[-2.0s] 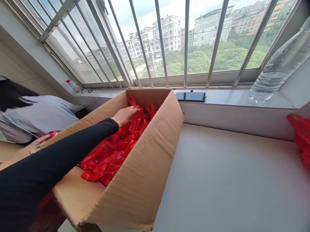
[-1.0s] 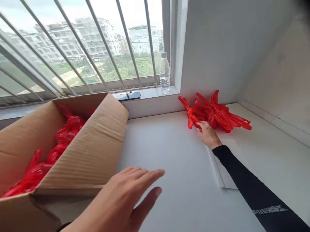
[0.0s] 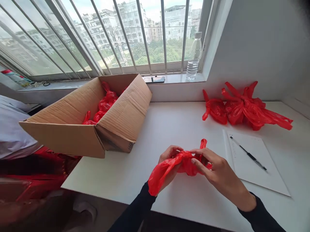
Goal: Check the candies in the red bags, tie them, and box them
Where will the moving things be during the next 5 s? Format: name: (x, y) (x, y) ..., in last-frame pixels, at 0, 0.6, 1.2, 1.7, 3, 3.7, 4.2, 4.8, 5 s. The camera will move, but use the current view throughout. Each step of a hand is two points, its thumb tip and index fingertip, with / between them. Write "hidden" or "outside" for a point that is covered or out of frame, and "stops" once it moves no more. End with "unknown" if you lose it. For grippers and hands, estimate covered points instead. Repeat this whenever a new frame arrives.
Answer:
red plastic candy bag: (184, 164) (175, 157) (179, 155) (178, 154) (179, 147) (178, 154) (177, 159) (174, 163) (173, 165)
left hand: (185, 158)/(184, 155) (173, 155)/(167, 151) (171, 155)/(165, 148) (162, 150)/(164, 148) (165, 150)/(166, 156) (169, 158)/(167, 149) (175, 163)/(167, 153) (163, 157)/(160, 153) (161, 155)/(159, 156)
right hand: (193, 159)/(189, 155) (206, 151)/(201, 146) (203, 150)/(200, 149) (206, 148)/(206, 151) (189, 157)/(179, 158) (195, 161)/(184, 146) unknown

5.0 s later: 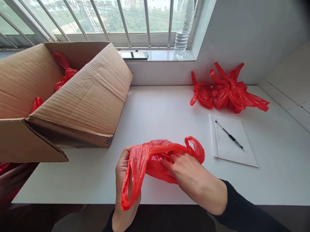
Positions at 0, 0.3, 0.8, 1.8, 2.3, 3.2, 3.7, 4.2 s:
red plastic candy bag: (159, 160) (162, 159) (165, 160) (169, 157) (175, 159) (197, 159) (203, 166) (183, 150)
left hand: (143, 152)/(141, 153) (145, 155)/(143, 153) (143, 147)/(149, 146) (146, 158)/(144, 144) (146, 181)/(143, 159) (179, 142)/(189, 155) (216, 157)/(209, 166) (180, 119)/(179, 128)
right hand: (182, 171)/(169, 170) (186, 162)/(177, 165) (195, 161)/(186, 165) (203, 153)/(184, 148) (234, 144)/(235, 134) (212, 142)/(199, 137) (192, 122)/(180, 101) (193, 109)/(185, 109)

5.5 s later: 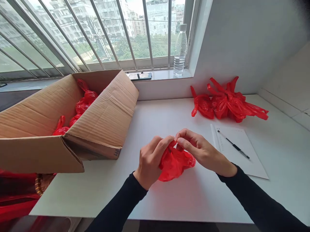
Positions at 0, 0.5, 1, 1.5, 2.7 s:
left hand: (166, 148)/(175, 141) (166, 148)/(169, 147) (175, 150)/(180, 137) (177, 147)/(174, 146) (157, 148)/(164, 143)
right hand: (179, 140)/(176, 145) (175, 144)/(174, 149) (186, 134)/(185, 137) (182, 137)/(180, 137) (199, 134)/(199, 142)

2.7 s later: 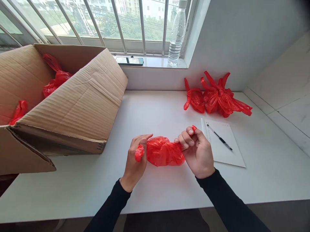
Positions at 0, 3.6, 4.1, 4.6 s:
red plastic candy bag: (164, 152) hidden hidden (63, 72)

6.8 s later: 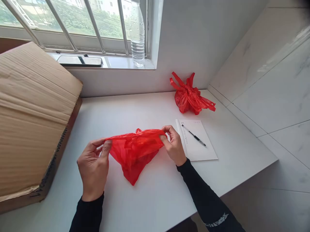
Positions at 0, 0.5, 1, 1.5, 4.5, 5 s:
red plastic candy bag: (136, 151) (136, 152) (141, 153) (153, 145) (135, 207) (129, 208)
left hand: (115, 142)/(113, 139) (109, 142)/(106, 138) (131, 148)/(120, 131) (119, 142)/(117, 137) (108, 213)/(101, 182) (103, 216)/(97, 186)
right hand: (160, 136)/(159, 135) (165, 130)/(164, 134) (153, 140)/(151, 141) (181, 125)/(177, 130) (146, 183)/(134, 175) (154, 189)/(136, 185)

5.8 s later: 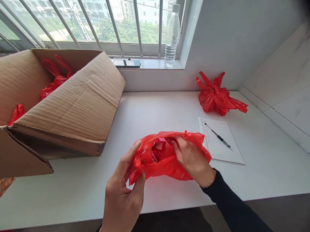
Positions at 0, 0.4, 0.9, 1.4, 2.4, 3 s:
red plastic candy bag: (166, 157) (166, 158) (170, 160) (177, 157) (204, 168) (167, 180)
left hand: (142, 165)/(140, 143) (146, 168)/(143, 145) (149, 170)/(149, 147) (151, 174)/(149, 150) (218, 195)/(223, 161) (170, 132)/(173, 159)

